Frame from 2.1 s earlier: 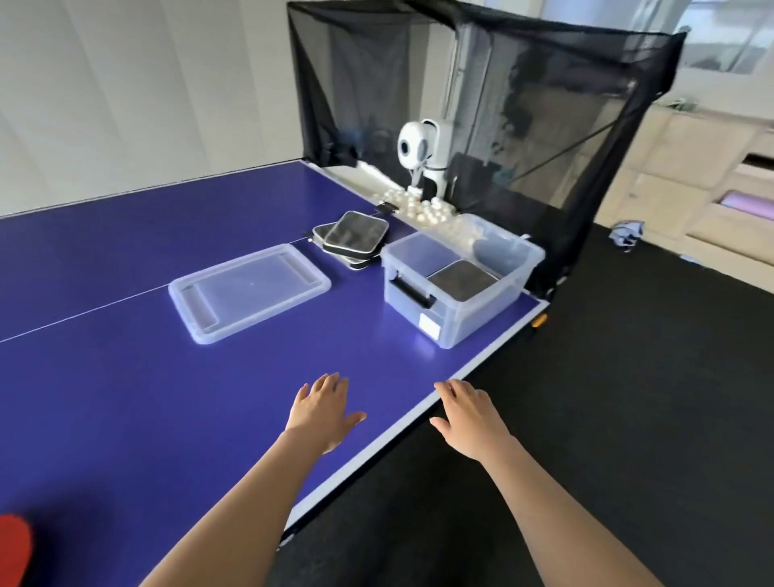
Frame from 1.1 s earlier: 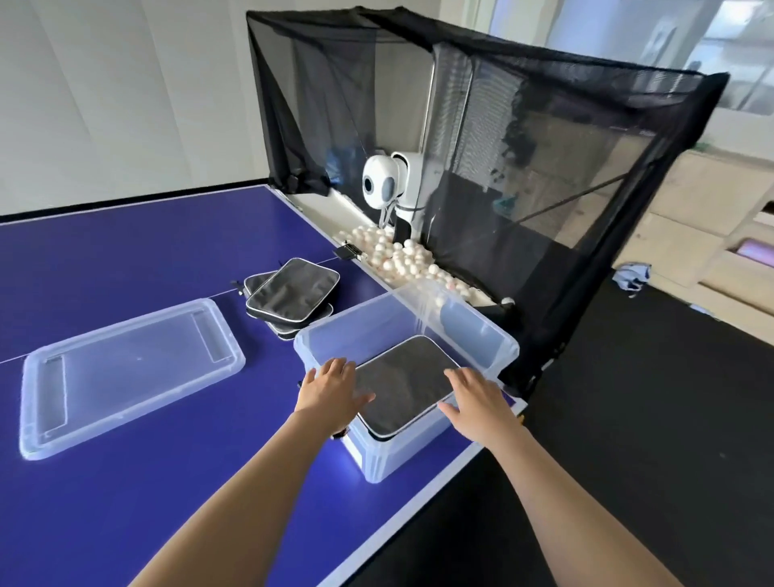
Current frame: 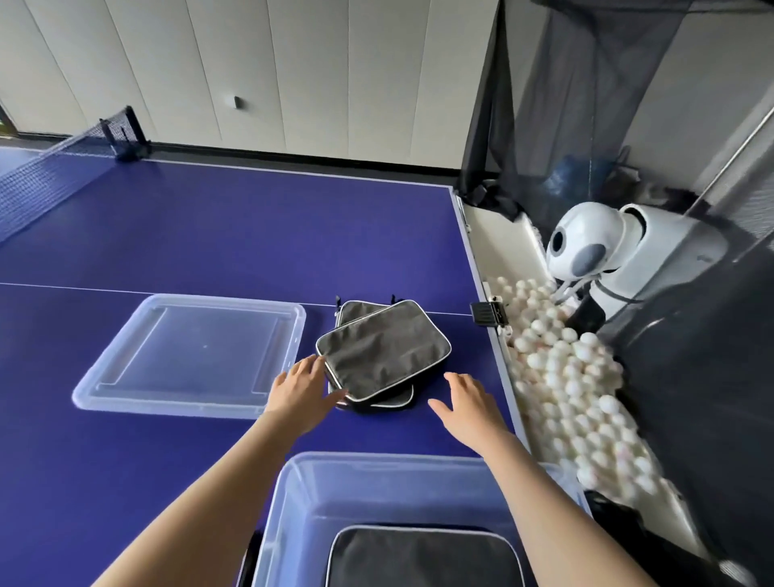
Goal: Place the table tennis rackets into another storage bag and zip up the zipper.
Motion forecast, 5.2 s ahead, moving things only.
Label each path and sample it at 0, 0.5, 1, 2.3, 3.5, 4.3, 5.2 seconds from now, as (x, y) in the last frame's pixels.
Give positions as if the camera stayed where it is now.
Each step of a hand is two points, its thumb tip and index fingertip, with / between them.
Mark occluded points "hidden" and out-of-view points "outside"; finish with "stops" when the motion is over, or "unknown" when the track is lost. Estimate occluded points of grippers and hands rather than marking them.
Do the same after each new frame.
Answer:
gray zippered racket bag with white piping: (383, 350) (383, 350) (387, 349) outside outside outside outside
left hand: (345, 386)/(326, 353) (344, 339)/(314, 318) (357, 348)/(331, 334) outside outside outside outside
right hand: (432, 395)/(447, 371) (414, 362)/(432, 371) (404, 358)/(438, 355) outside outside outside outside

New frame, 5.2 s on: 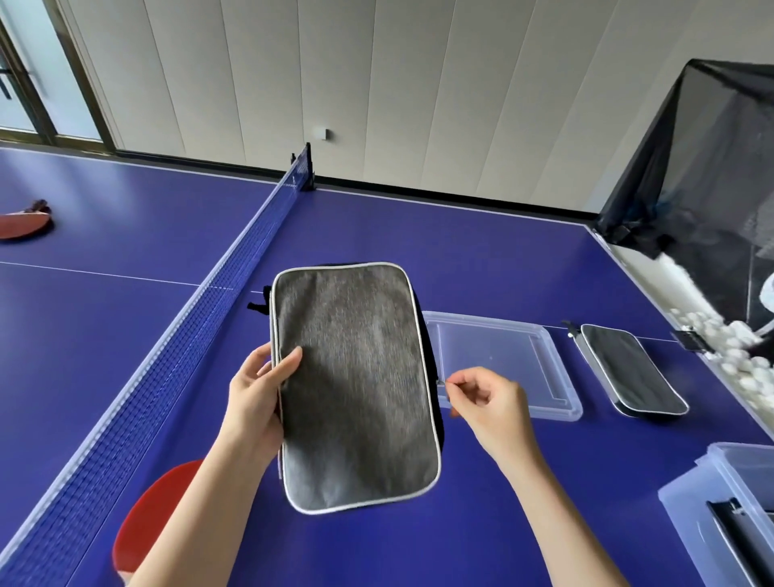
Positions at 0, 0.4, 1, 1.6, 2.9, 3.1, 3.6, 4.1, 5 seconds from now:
gray zippered racket bag with white piping: (356, 387) (353, 371) (353, 381) (358, 443) (422, 529) (424, 553) stops
stacked pair of red table tennis rackets: (150, 520) (150, 520) (150, 520) (150, 520) (150, 520) (150, 520) (150, 520) (150, 520) (175, 539)
left hand: (303, 352)/(299, 346) (302, 347)/(285, 345) (309, 373)/(291, 386) (312, 419)/(300, 416) (331, 511)/(331, 479) (317, 544)/(314, 511) outside/(369, 513) outside/(372, 514) (157, 534)/(127, 523)
right hand: (452, 388)/(448, 391) (451, 450)/(451, 448) (386, 496)/(384, 498) (472, 459)/(476, 443) (505, 514)/(527, 548) (529, 544)/(546, 577) outside/(456, 529) outside/(465, 531) (206, 542)/(244, 519)

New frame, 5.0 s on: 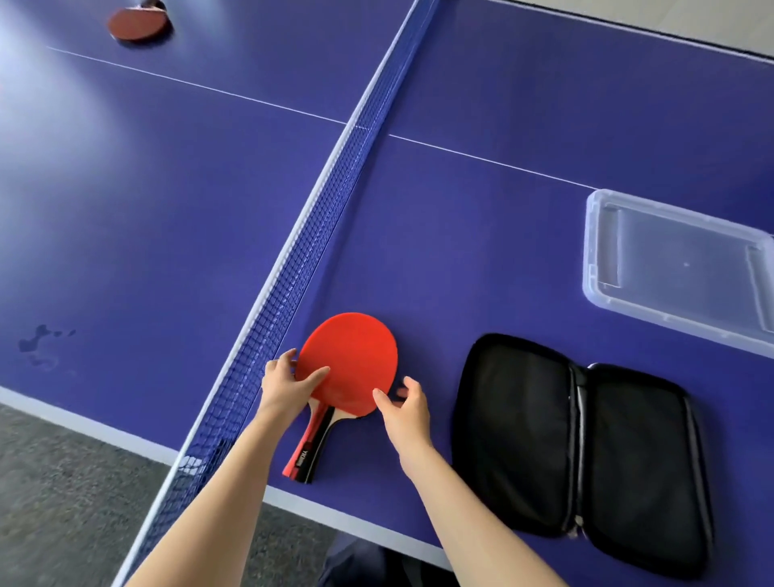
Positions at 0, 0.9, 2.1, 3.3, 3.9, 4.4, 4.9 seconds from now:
gray zippered racket bag with white piping: (578, 450) (578, 450) (578, 450) (654, 470) (691, 472) (650, 471) (660, 474)
stacked pair of red table tennis rackets: (342, 376) (446, 373) (659, 446) (675, 455) hidden hidden hidden
left hand: (327, 369)/(297, 351) (428, 368)/(399, 345) (642, 437)/(589, 418) (577, 508)/(595, 475) (665, 519)/(644, 477) (638, 448)/(580, 424) (662, 458)/(601, 436)
right hand: (375, 389)/(402, 375) (478, 384)/(497, 370) (687, 448)/(691, 436) (726, 527)/(734, 507) (740, 489)/(754, 480) (710, 489)/(714, 472) (720, 491)/(714, 467)

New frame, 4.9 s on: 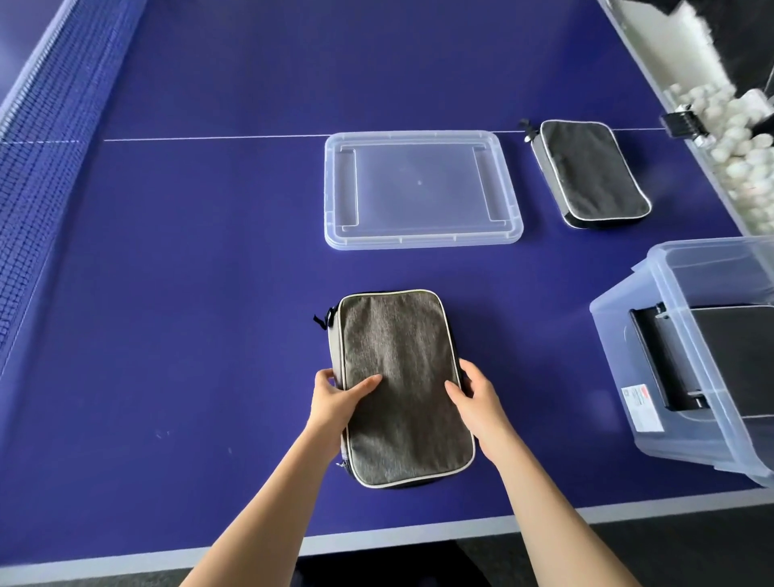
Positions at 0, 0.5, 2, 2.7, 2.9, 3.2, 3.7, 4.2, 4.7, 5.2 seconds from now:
gray zippered racket bag with white piping: (403, 387) (404, 388) (419, 368) (357, 310) (342, 305) (322, 298) (318, 287) (308, 272) (300, 360) (303, 371)
left hand: (380, 375)/(345, 374) (387, 381)/(353, 376) (404, 361)/(373, 373) (343, 303)/(309, 324) (326, 297)/(296, 321) (307, 290)/(273, 311) (298, 280)/(267, 296) (291, 273)/(258, 285) (283, 357)/(256, 366) (289, 378)/(231, 389)
right hand: (446, 382)/(449, 361) (454, 400)/(463, 391) (397, 487)/(418, 490) (379, 419)/(381, 422) (370, 414)/(370, 424) (376, 413)/(378, 430) (407, 378)/(413, 392) (404, 355)/(417, 370) (376, 434)/(385, 445) (367, 453)/(376, 462)

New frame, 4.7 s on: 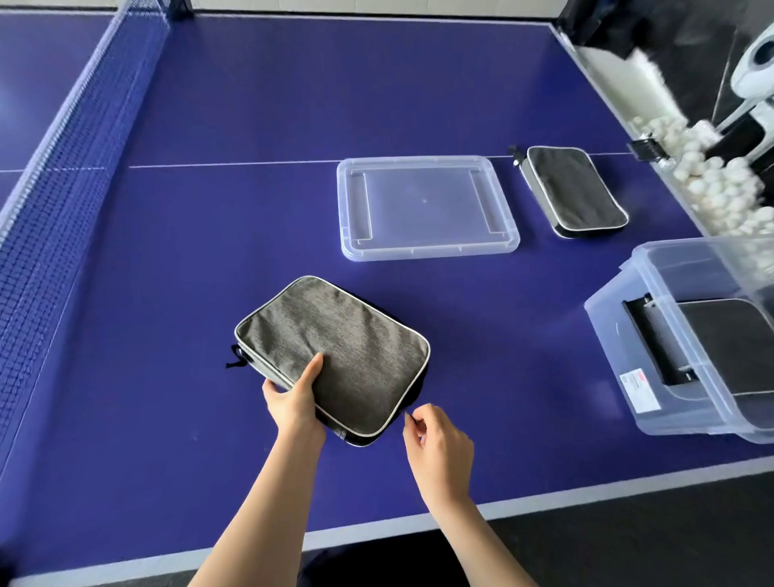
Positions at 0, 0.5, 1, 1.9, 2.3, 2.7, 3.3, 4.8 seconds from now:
left hand: (320, 353)/(291, 365) (321, 376)/(264, 390) (393, 449)/(397, 386) (384, 448)/(397, 385) (382, 452)/(396, 388) (380, 456)/(396, 391) (381, 460)/(392, 396) (306, 332)/(274, 315)
right hand: (406, 423)/(418, 430) (396, 444)/(407, 450) (398, 438)/(406, 445) (398, 433)/(413, 439) (412, 416)/(425, 425) (431, 374)/(439, 380) (394, 342)/(404, 344) (409, 319)/(404, 313)

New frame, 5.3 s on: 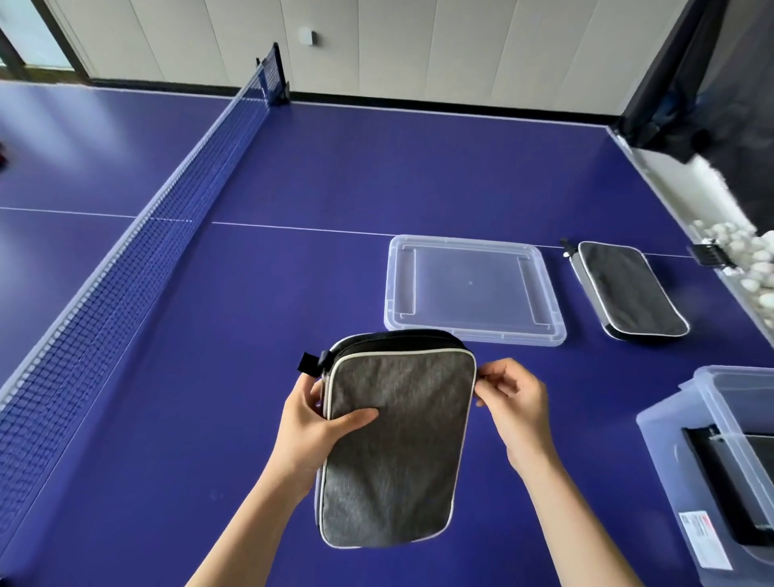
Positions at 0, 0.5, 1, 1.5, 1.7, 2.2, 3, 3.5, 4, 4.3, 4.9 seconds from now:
gray zippered racket bag with white piping: (393, 441) (444, 435) (432, 433) (407, 443) (404, 449) (395, 448) (435, 513) outside outside outside outside
left hand: (378, 418)/(351, 363) (430, 431)/(407, 383) (444, 424)/(433, 371) (441, 423)/(428, 368) (437, 427)/(423, 378) (391, 405)/(377, 362) (402, 472)/(402, 427) (554, 547)/(540, 480) outside outside outside
right hand: (476, 383)/(474, 379) (541, 362)/(542, 361) (501, 356)/(499, 353) (472, 364)/(465, 361) (465, 369)/(456, 365) (448, 440)/(471, 404) (479, 494)/(490, 480) outside outside outside outside

